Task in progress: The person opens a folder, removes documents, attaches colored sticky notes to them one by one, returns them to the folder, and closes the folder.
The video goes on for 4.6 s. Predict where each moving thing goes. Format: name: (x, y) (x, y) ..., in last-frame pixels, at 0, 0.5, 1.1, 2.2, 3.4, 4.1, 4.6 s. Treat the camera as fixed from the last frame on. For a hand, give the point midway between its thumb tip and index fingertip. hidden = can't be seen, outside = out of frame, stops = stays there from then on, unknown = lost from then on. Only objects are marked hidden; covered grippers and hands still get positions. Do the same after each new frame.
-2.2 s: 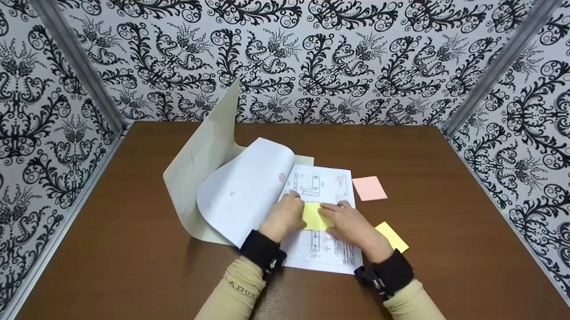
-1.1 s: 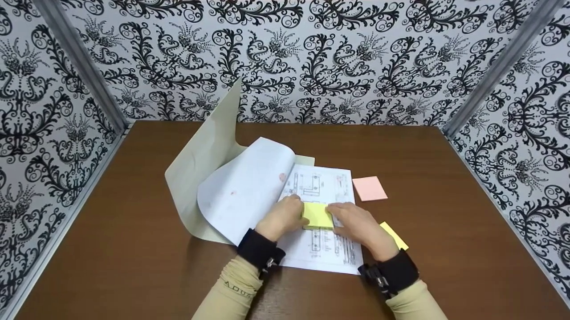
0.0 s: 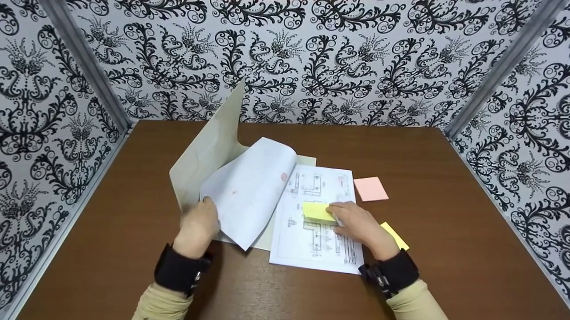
stack of white printed documents: (283, 204) (286, 203) (294, 200) (318, 210) (317, 215) stops
left hand: (213, 217) (218, 206) (244, 185) (326, 238) (296, 218) (285, 204) (280, 200)

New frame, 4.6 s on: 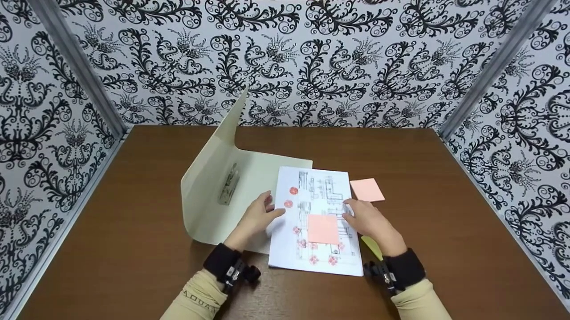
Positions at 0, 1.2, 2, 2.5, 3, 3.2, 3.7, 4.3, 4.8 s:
pale beige clip folder: (233, 187) (233, 187) (233, 187) (227, 185) (218, 178) (212, 179) (208, 183) stops
stack of white printed documents: (314, 218) (318, 215) (308, 199) (300, 198) (281, 197) (278, 196) stops
left hand: (277, 203) (286, 203) (273, 190) (233, 193) (216, 201) (216, 203) (225, 204) (228, 204) (225, 209)
right hand: (346, 212) (346, 209) (344, 201) (336, 202) (317, 201) (314, 201) (311, 201) (313, 199) (312, 195)

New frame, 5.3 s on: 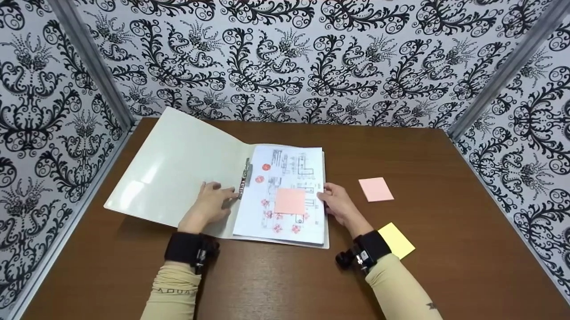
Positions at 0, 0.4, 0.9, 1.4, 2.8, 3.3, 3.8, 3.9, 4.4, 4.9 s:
left hand: (235, 205) (238, 205) (241, 195) (247, 176) (239, 184) (236, 199) (235, 204) (236, 204) (239, 205) (242, 200)

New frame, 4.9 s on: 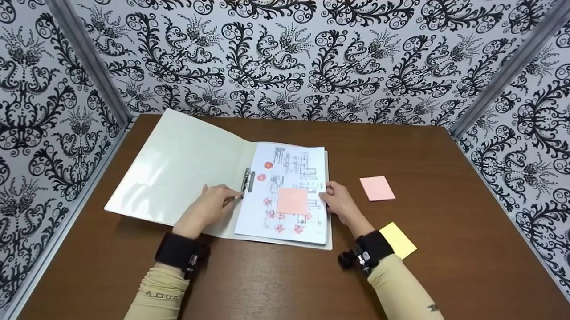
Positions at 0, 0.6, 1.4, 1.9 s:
left hand: (241, 199) (229, 188) (164, 157) (145, 154)
right hand: (322, 192) (326, 190) (323, 219) (324, 221)

